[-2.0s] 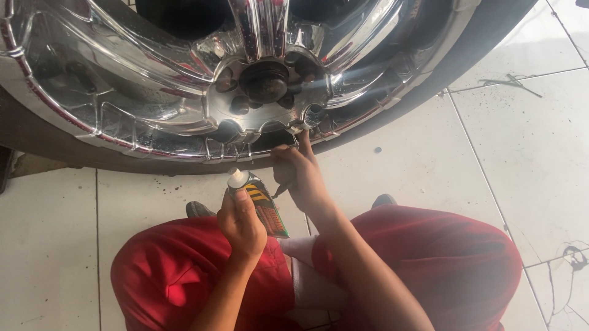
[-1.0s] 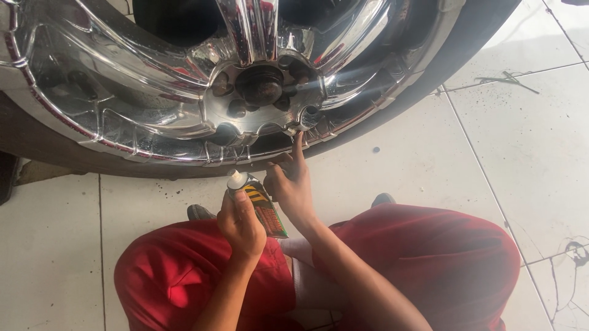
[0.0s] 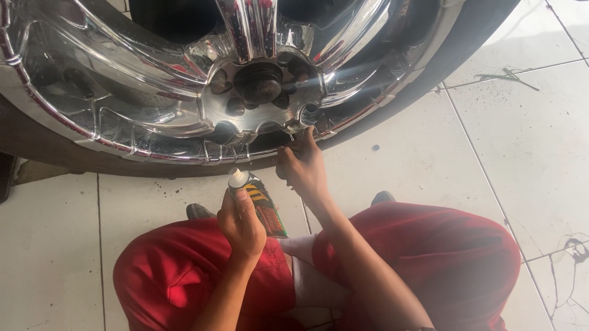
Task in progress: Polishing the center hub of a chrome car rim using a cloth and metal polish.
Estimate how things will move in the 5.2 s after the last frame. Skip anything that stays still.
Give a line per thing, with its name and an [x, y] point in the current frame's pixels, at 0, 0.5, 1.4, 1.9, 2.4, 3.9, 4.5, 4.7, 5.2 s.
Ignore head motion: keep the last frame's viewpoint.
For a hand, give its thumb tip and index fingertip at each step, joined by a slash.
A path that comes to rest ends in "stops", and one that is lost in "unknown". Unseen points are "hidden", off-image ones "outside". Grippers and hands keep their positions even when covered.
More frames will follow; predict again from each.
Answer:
small dirty polishing cloth: [287, 164] [289, 173] [274, 171] [271, 173] [276, 172] [271, 175] [275, 176] [273, 175] [320, 151]
right hand: [283, 145]/[291, 132] [290, 154]/[308, 130] [268, 167]/[307, 132] [266, 169]/[310, 129] [273, 167]/[313, 131] [265, 172]/[304, 135] [271, 155]/[279, 127] [276, 148]/[269, 140] [322, 124]/[315, 134]

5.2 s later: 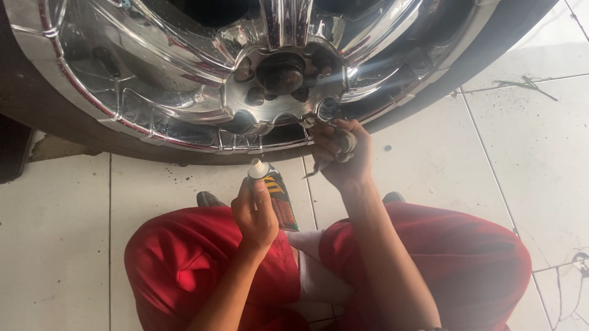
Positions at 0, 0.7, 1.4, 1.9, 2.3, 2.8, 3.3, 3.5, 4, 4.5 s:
small dirty polishing cloth: [339, 147] [338, 152] [286, 168] [295, 168] [294, 168] [297, 165] [302, 162] [306, 157] [314, 154] [298, 165]
right hand: [343, 121]/[335, 130] [338, 125]/[332, 131] [281, 168]/[317, 130] [296, 149]/[317, 123] [300, 145]/[317, 120] [294, 143]/[301, 125] [306, 145]/[328, 118] [309, 139]/[336, 112] [317, 134]/[322, 116] [303, 140]/[304, 125]

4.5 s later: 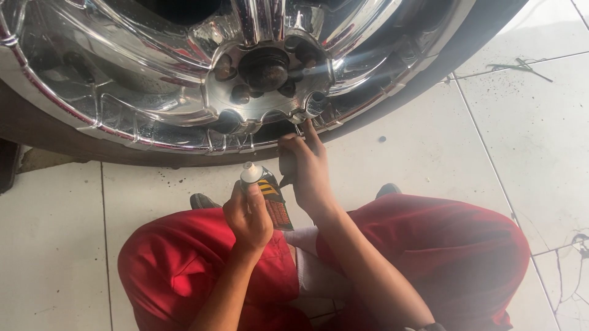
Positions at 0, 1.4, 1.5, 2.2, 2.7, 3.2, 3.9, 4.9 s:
metal polish tube with white nozzle: [269, 194] [247, 155] [245, 157] [249, 162] [244, 164] [252, 162] [240, 171] [246, 167]
small dirty polishing cloth: [287, 163] [321, 127] [322, 127] [316, 133] [307, 130] [307, 124] [302, 131] [299, 125]
left hand: [251, 185]/[262, 186] [229, 149]/[244, 132] [227, 153]/[236, 133] [230, 157]/[242, 137] [224, 159]/[238, 144] [234, 158]/[247, 147] [222, 165]/[234, 149] [228, 159]/[237, 146]
right hand: [291, 137]/[292, 121] [320, 120]/[323, 118] [322, 119]/[323, 116] [324, 123]/[324, 121] [311, 134]/[310, 120] [315, 120]/[304, 111] [342, 112]/[299, 105] [340, 104]/[299, 96]

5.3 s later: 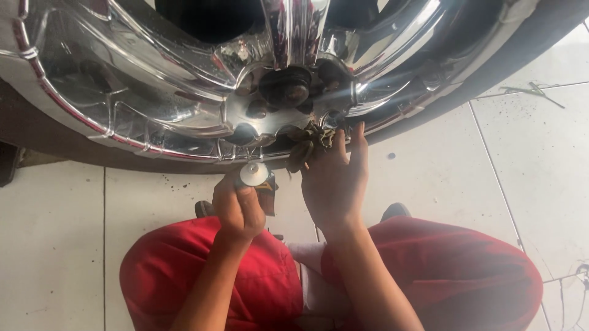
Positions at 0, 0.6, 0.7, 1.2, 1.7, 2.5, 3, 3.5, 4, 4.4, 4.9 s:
metal polish tube with white nozzle: [261, 188] [257, 175] stops
small dirty polishing cloth: [309, 142] [309, 134] [301, 137] [317, 136] [314, 132] [303, 128] [292, 131] [306, 142] [304, 135] stops
left hand: [244, 182]/[256, 168] [237, 169]/[248, 156] [239, 164]/[249, 153] [243, 167]/[253, 157] [241, 169]/[253, 157] [243, 166]/[251, 155] [245, 168]/[252, 153] [246, 167]/[254, 159] [243, 168]/[252, 163] [243, 169]/[252, 161] [242, 166]/[251, 158]
right hand: [360, 125]/[317, 112] [334, 133]/[317, 117] [334, 125]/[313, 117] [343, 122]/[319, 118] [340, 124]/[342, 113] [333, 124]/[306, 115] [328, 122]/[291, 119] [307, 148]/[317, 136] [313, 130]/[311, 126] stops

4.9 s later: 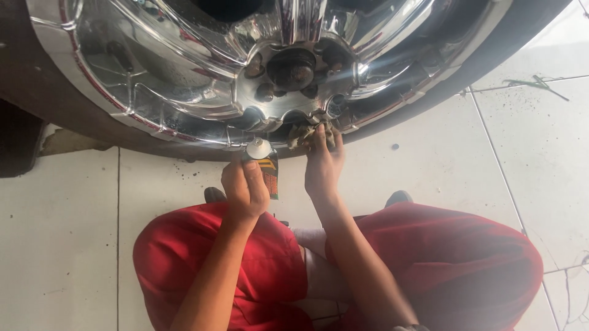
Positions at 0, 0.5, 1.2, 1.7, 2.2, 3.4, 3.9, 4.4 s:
small dirty polishing cloth: [309, 132] [315, 133] [313, 125] [322, 129] [320, 131] [314, 130] [309, 123] [308, 131]
right hand: [322, 127]/[320, 123] [317, 130]/[318, 123] [311, 128]/[314, 122] [311, 138]/[321, 120] [309, 142]/[321, 123] [297, 146]/[321, 123] [298, 141]/[318, 117] [297, 150]/[323, 119]

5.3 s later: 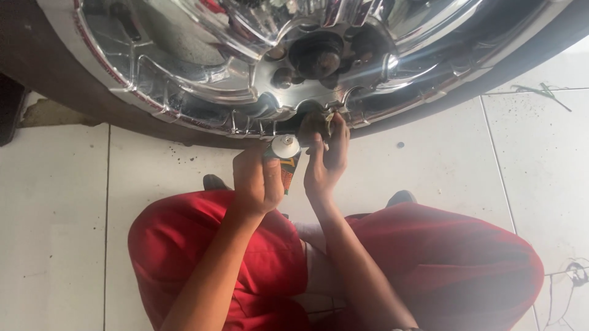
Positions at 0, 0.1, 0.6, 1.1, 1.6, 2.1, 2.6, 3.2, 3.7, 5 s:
metal polish tube with white nozzle: [287, 164] [287, 162] [286, 164] [286, 164] [287, 162] [288, 157] [305, 176] [306, 180] [307, 184] [327, 207]
small dirty polishing cloth: [317, 126] [313, 125] [336, 124] [332, 121] [333, 120] [339, 143] [342, 170] [334, 184] [336, 176] [358, 200]
left hand: [274, 154]/[280, 149] [273, 154]/[280, 145] [273, 156]/[279, 146] [273, 154]/[280, 144] [276, 153]/[280, 150] [274, 144]/[289, 137] [302, 153]/[317, 156] [301, 152]/[323, 161] [296, 153]/[320, 158] [333, 183]/[352, 175]
right hand: [317, 136]/[336, 114] [315, 136]/[335, 112] [332, 133]/[353, 124] [305, 138]/[336, 121] [303, 142]/[335, 123] [363, 128]/[374, 116] [378, 141]/[378, 131] [323, 215]/[351, 178] [328, 194]/[362, 165] [353, 186]/[346, 194]

